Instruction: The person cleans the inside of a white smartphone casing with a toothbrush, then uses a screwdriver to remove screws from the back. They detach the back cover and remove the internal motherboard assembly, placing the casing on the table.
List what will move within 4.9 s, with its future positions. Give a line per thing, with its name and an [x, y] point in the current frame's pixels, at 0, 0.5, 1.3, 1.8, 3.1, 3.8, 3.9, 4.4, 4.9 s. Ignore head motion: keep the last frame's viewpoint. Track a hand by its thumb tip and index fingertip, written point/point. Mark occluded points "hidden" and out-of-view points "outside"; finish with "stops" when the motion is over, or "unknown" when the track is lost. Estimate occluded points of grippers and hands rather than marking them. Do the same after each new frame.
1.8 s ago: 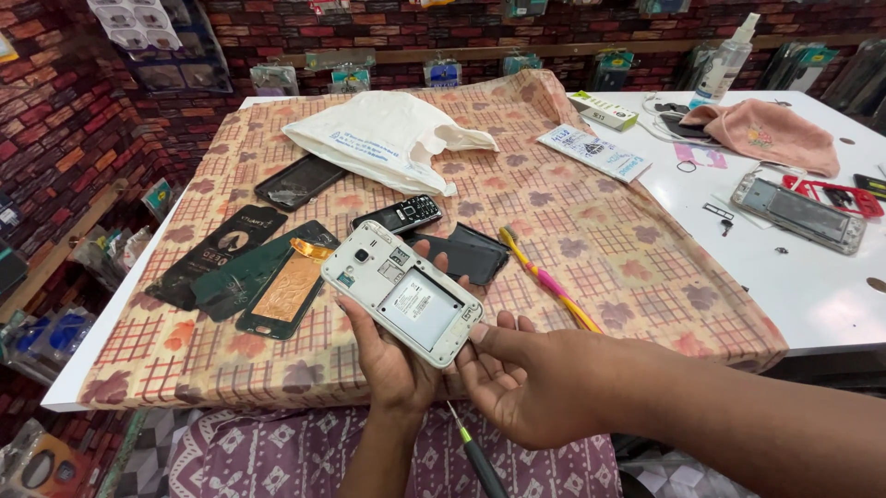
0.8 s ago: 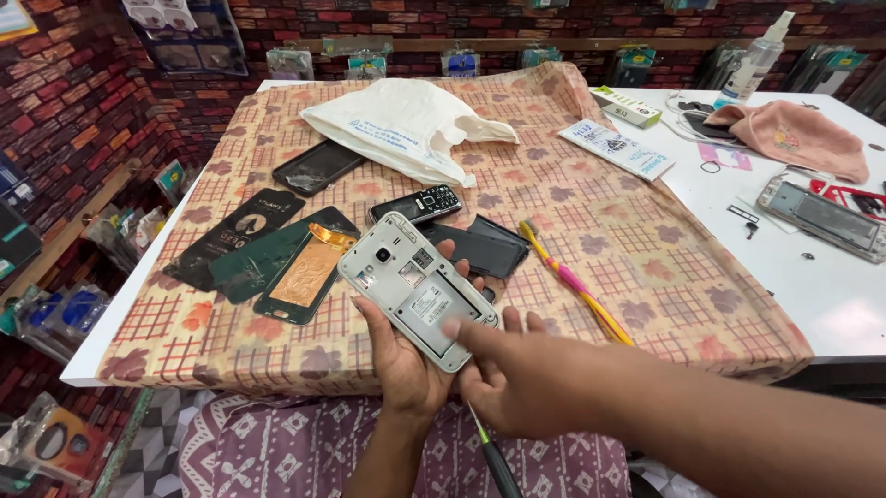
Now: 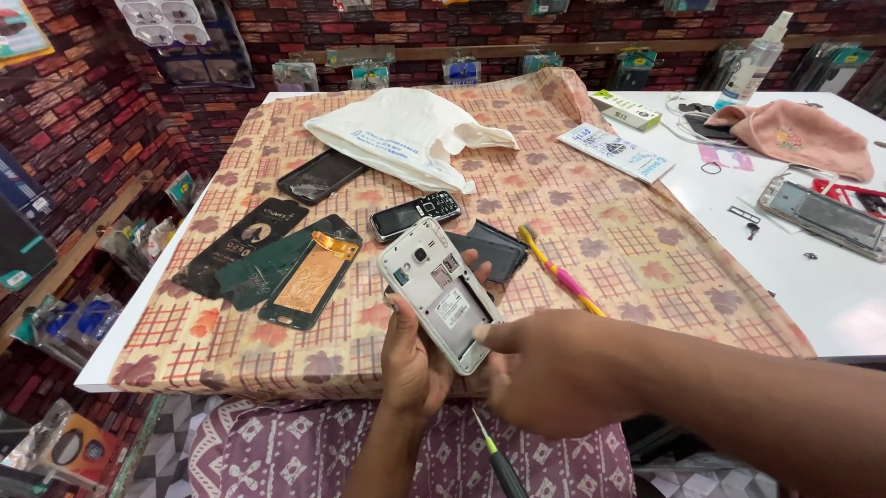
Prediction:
white smartphone with open back: [440, 293] [433, 301] [416, 307] [416, 309] [416, 311] [432, 305] [435, 303] [426, 302] [418, 302]
black and green screwdriver: [504, 470] [511, 466] [536, 420] [535, 420] [532, 418] [538, 386] stops
left hand: [389, 293]/[436, 248] [375, 307]/[447, 257] [350, 312]/[422, 259] [352, 320]/[420, 261] [355, 320]/[421, 262] [385, 322]/[450, 260] [386, 317]/[448, 256] [379, 315]/[436, 257] [366, 316]/[423, 256]
right hand: [569, 351]/[545, 338] [608, 378]/[526, 344] [586, 464]/[570, 452] [583, 457]/[567, 450] [572, 482]/[552, 463] [554, 392]/[561, 382] [555, 392]/[560, 381] [553, 385]/[551, 374] [542, 396]/[555, 380]

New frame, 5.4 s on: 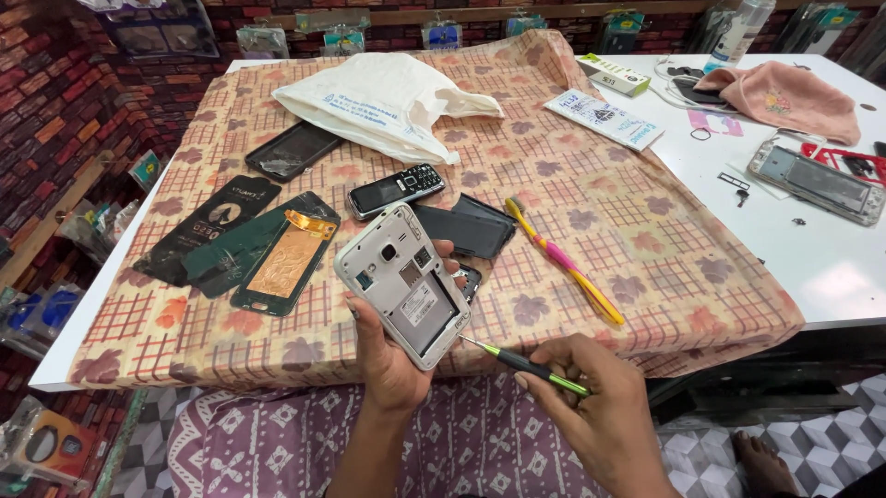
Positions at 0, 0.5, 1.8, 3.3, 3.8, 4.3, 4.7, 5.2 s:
white smartphone with open back: [403, 284] [402, 282] [401, 252] [433, 224] [431, 226] [424, 226] [427, 228] [436, 225]
black and green screwdriver: [523, 364] [517, 367] [553, 355] [573, 254] [558, 269] [539, 258] [528, 246] [542, 264]
left hand: [348, 306]/[404, 236] [349, 308]/[404, 233] [338, 256]/[396, 201] [370, 205]/[443, 173] [373, 208]/[443, 178] [370, 212]/[429, 178] [382, 214]/[429, 182] [399, 208]/[445, 182]
right hand: [528, 380]/[540, 359] [521, 379]/[532, 355] [552, 371]/[551, 339] [547, 256]/[544, 239] [522, 278]/[531, 261] [506, 267]/[510, 254] [488, 267]/[493, 259] [501, 257]/[513, 265]

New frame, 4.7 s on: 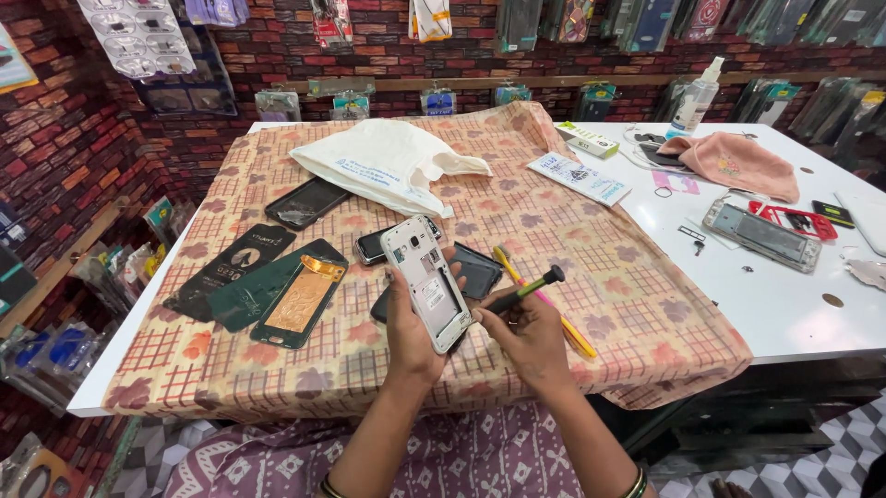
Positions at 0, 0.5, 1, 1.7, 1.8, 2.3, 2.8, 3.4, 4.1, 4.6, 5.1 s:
white smartphone with open back: [426, 282] [435, 281] [419, 270] [406, 276] stops
black and green screwdriver: [514, 297] [525, 313] [507, 317] stops
left hand: [389, 271]/[428, 243] [404, 267]/[441, 244] [389, 258]/[423, 237] [373, 267]/[411, 242] [373, 267]/[406, 241] [368, 270]/[399, 240] stops
right hand: [479, 316]/[483, 309] [490, 307]/[501, 314] [498, 299]/[487, 311] [497, 307]/[499, 314] [494, 310]/[499, 320] [492, 311]/[495, 313] stops

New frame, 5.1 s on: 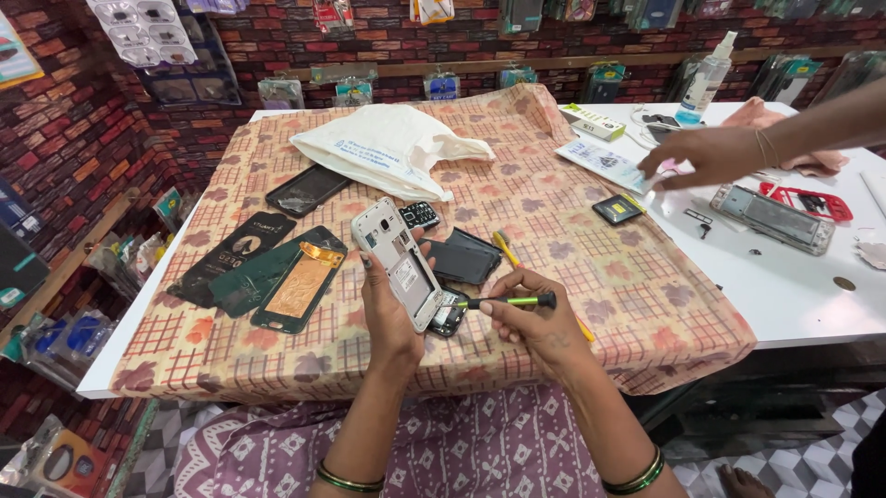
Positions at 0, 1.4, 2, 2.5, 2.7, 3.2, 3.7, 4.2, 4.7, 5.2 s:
black and green screwdriver: [498, 303] [499, 306] [501, 304] [504, 304] [504, 303] [503, 303] [521, 293] [524, 236] stops
right hand: [486, 303]/[494, 300] [490, 305]/[488, 298] [493, 297]/[492, 298] [495, 298]/[493, 298] [495, 297]/[495, 297] [495, 298]/[493, 298] [516, 283]/[514, 284] [518, 236]/[513, 223] [522, 246]/[509, 229] [514, 241]/[504, 217]

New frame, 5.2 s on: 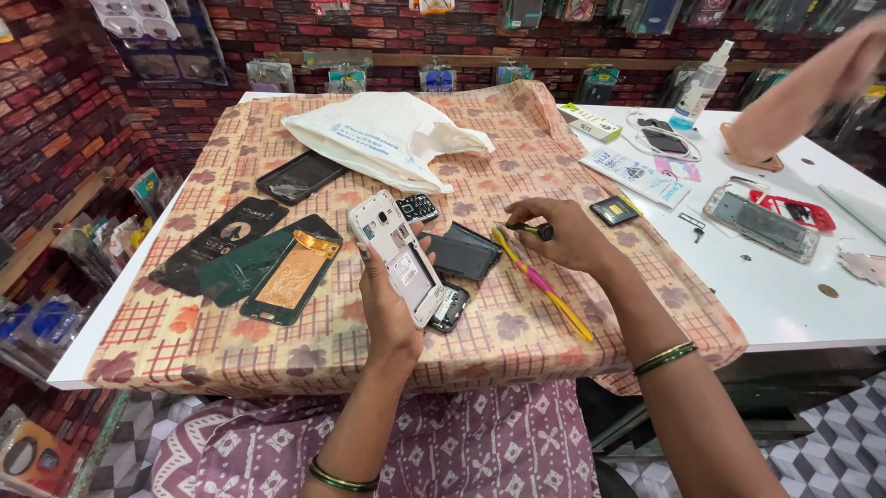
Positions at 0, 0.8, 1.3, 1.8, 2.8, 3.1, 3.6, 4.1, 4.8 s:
white smartphone with open back: [396, 257] [396, 258] [396, 257] [410, 252] [410, 275] [411, 274] [413, 273] [420, 274] [434, 278]
black and green screwdriver: [526, 228] [530, 221] [542, 222] [587, 227] [499, 258] [492, 256] [510, 253] stops
left hand: [365, 248]/[391, 221] [364, 248]/[393, 221] [363, 249]/[393, 223] [363, 239]/[414, 208] [358, 268]/[407, 229] [362, 267]/[411, 228] [365, 265]/[415, 228] [369, 262]/[427, 228] [385, 261]/[448, 237]
right hand: [515, 236]/[505, 211] [514, 210]/[489, 212] [520, 191]/[501, 204] [588, 208]/[560, 205] [506, 261]/[477, 233] [507, 264]/[470, 228] [540, 239]/[519, 216] [463, 337]/[453, 314] [454, 350]/[448, 324]

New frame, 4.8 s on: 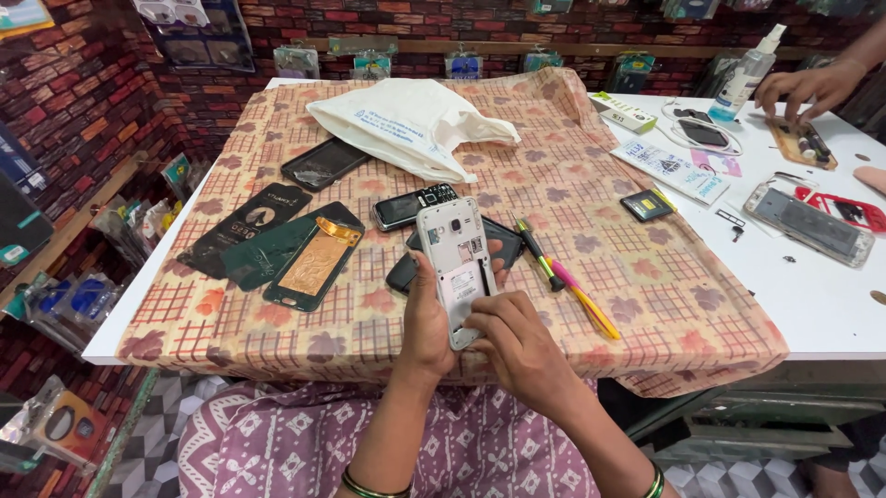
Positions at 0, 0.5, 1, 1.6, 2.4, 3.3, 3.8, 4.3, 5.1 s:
white smartphone with open back: [458, 273] [462, 273] [485, 277] [494, 280] [497, 268] [512, 286] [518, 292] [518, 310] [542, 333]
left hand: [410, 253]/[473, 231] [415, 255]/[478, 234] [478, 289]/[498, 257] [515, 305]/[474, 220] [485, 275]/[471, 232] [504, 303]/[503, 291] [510, 312]/[511, 297] [474, 277]/[488, 273] [484, 284]/[500, 296]
right hand: [475, 346]/[471, 320] [481, 350]/[472, 321] [501, 349]/[500, 324] [516, 365]/[522, 334] [561, 335]/[552, 312] [595, 321]/[571, 306] [602, 318]/[572, 309] [597, 320]/[581, 311] [625, 332]/[600, 332]

